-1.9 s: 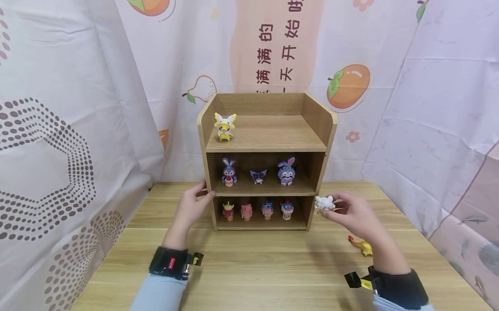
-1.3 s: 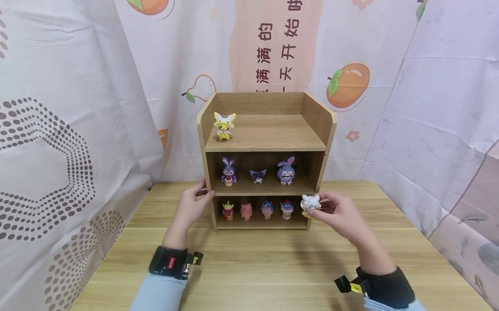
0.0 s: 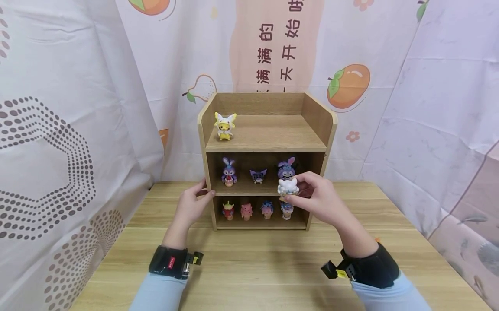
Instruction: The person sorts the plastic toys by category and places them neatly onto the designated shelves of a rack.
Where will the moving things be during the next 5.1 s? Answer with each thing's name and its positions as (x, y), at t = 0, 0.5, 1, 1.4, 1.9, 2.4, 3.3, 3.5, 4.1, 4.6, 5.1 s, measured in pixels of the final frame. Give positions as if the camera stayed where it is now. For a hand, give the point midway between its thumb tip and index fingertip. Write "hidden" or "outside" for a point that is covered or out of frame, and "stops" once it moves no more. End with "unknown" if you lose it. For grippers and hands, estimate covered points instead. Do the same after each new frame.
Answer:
white-hooded Pikachu figurine with short ears: (288, 188) (285, 175) (285, 158) (280, 144) (274, 132) (270, 128) (259, 124) stops
right hand: (293, 192) (291, 178) (290, 162) (285, 146) (279, 134) (274, 128) (262, 122) stops

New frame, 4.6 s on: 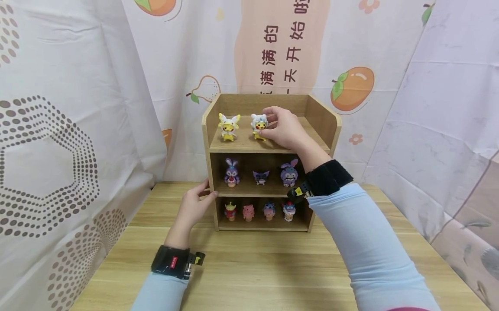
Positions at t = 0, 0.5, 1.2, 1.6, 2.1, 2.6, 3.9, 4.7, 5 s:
right hand: (264, 121) (267, 121) (270, 122) (272, 121) (278, 121) (282, 136) (332, 190) (374, 208) (376, 219)

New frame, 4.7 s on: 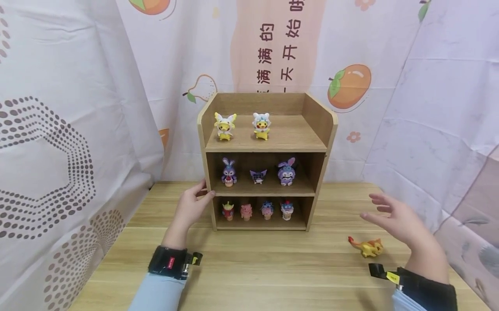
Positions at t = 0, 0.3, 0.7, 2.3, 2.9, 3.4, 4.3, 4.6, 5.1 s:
orange-hooded Pikachu figurine: (370, 248) (370, 248) (370, 248) (366, 241) (364, 232) (363, 225) (361, 211) (360, 207) (353, 202)
right hand: (372, 206) (373, 217) (376, 231) (373, 243) (369, 237) (365, 229) (362, 212) (362, 207) (354, 203)

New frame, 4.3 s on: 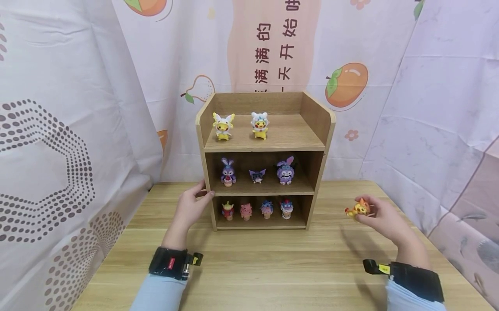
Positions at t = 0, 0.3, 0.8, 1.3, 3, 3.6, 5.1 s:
orange-hooded Pikachu figurine: (360, 208) (359, 204) (352, 200) (337, 201) (306, 185) (307, 160) (297, 128)
right hand: (361, 210) (361, 204) (353, 200) (339, 201) (307, 186) (309, 160) (299, 127)

